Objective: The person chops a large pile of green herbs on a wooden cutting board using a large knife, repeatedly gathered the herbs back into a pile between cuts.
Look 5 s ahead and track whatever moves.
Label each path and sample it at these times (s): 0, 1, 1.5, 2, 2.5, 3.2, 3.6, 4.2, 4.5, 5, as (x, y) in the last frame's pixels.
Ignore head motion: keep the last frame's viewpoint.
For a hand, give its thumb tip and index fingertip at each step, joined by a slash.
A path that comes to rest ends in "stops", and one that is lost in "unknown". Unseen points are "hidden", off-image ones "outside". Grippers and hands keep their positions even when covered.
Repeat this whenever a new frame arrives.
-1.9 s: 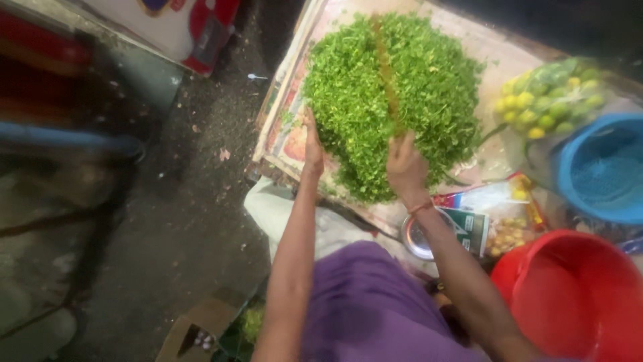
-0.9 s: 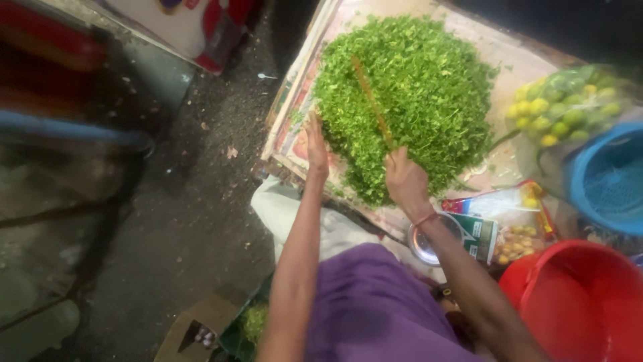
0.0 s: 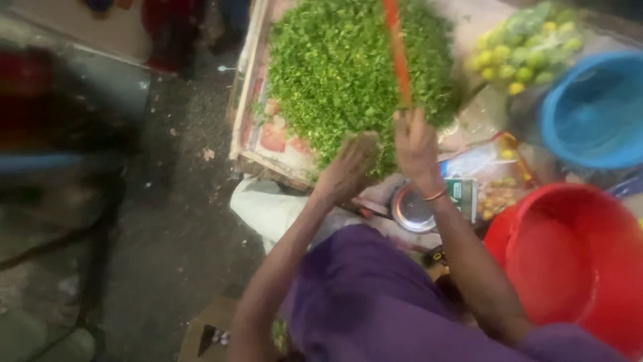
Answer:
long orange-red knife: (398, 50) (479, 44) (411, 44) (342, 45) (350, 69) (352, 46) (339, 64) (402, 22) (368, 62) (356, 47)
left hand: (376, 180)/(376, 145) (384, 137)/(393, 125) (352, 59)/(348, 46) (280, 88)/(268, 76) (290, 93)/(275, 84) (270, 95)/(266, 82) (280, 93)/(275, 84) (325, 55)/(336, 35) (287, 84)/(292, 74) (333, 147)/(310, 153)
right hand: (397, 116)/(401, 120) (443, 125)/(440, 136) (400, 124)/(402, 126) (360, 119)/(368, 117) (363, 115)/(372, 108) (366, 117)/(376, 114) (360, 126)/(368, 122) (389, 99)/(397, 99) (378, 112)/(388, 108) (372, 116)/(382, 115)

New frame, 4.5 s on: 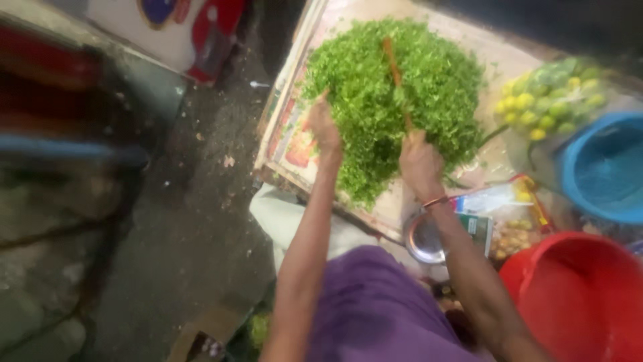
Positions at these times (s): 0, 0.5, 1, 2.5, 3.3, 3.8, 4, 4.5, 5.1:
long orange-red knife: (399, 88) (389, 74) (406, 67) (377, 96) (408, 80) (430, 68) (439, 63) (472, 63) (434, 97)
left hand: (319, 101)/(324, 92) (353, 165)/(329, 168) (350, 128)/(347, 120) (310, 125)/(303, 115) (309, 128)/(305, 118) (310, 125)/(301, 113) (310, 129)/(299, 118) (311, 123)/(299, 110) (309, 124)/(298, 111)
right hand: (404, 138)/(413, 134) (397, 140)/(406, 140) (405, 138)/(413, 140) (388, 140)/(400, 134) (403, 135)/(411, 136) (423, 133)/(434, 131) (429, 127)/(436, 129) (442, 128)/(455, 122) (430, 129)/(440, 126)

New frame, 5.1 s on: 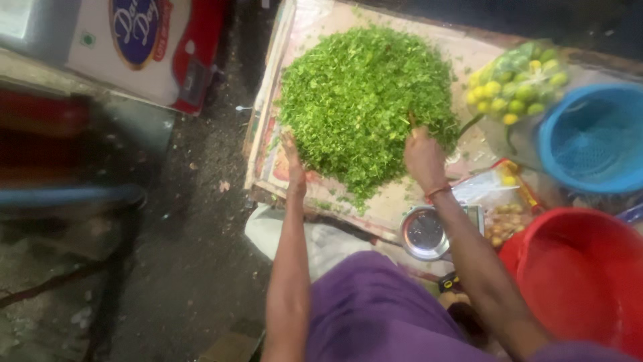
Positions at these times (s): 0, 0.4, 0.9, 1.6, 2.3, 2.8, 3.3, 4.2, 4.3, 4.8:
long orange-red knife: (407, 101) (403, 100) (395, 71) (365, 89) (347, 113) (340, 102) (379, 72) (384, 91) (385, 93) (414, 67)
left hand: (291, 141)/(281, 129) (292, 142)/(282, 132) (295, 144)/(284, 134) (298, 143)/(288, 131) (297, 143)/(286, 132) (298, 143)/(290, 131) (300, 145)/(292, 133) (293, 142)/(283, 130) (293, 143)/(283, 128) (314, 136)/(297, 125)
right hand: (408, 131)/(417, 127) (405, 134)/(414, 133) (398, 137)/(407, 137) (382, 141)/(389, 135) (362, 149)/(372, 146) (363, 155)/(372, 153) (383, 146)/(395, 141) (392, 136)/(403, 134) (395, 136)/(408, 131) (411, 133)/(418, 135)

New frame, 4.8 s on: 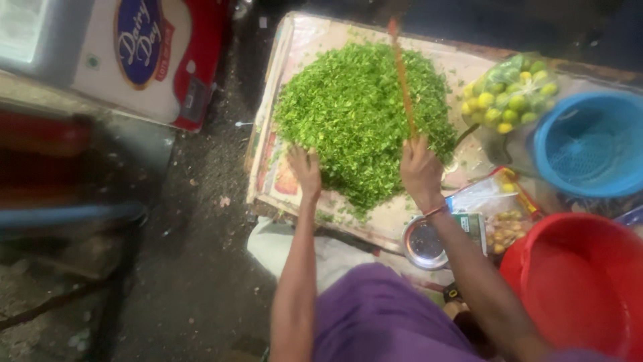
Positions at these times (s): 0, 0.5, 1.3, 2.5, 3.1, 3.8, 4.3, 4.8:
long orange-red knife: (404, 82) (394, 83) (361, 90) (373, 89) (410, 67) (353, 111) (359, 100) (363, 105)
left hand: (312, 151)/(296, 142) (370, 107)/(360, 96) (296, 114)/(280, 104) (285, 107)/(286, 100) (328, 100)/(344, 84) (312, 145)/(297, 137) (308, 125)/(311, 115) (310, 132)/(294, 127)
right hand: (404, 145)/(412, 146) (395, 150)/(406, 142) (371, 152)/(382, 145) (382, 148)/(391, 148) (396, 142)/(403, 141) (370, 152)/(377, 152) (371, 152)/(380, 151) (379, 152)/(386, 153)

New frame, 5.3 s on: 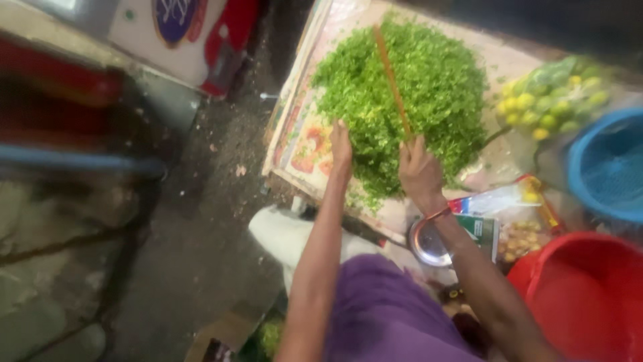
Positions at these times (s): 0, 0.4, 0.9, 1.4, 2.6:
long orange-red knife: (393, 84) (387, 91) (431, 69) (406, 68) (448, 76)
pile of chopped green herbs: (400, 105) (400, 107) (401, 103) (398, 102) (385, 107)
left hand: (341, 124)/(336, 120) (337, 126)/(336, 124) (368, 97)/(369, 92) (334, 115)/(322, 114) (337, 52)/(330, 33)
right hand: (402, 147)/(410, 145) (403, 155)/(412, 154) (422, 138)/(429, 139) (405, 141)/(419, 132) (416, 139)/(424, 146)

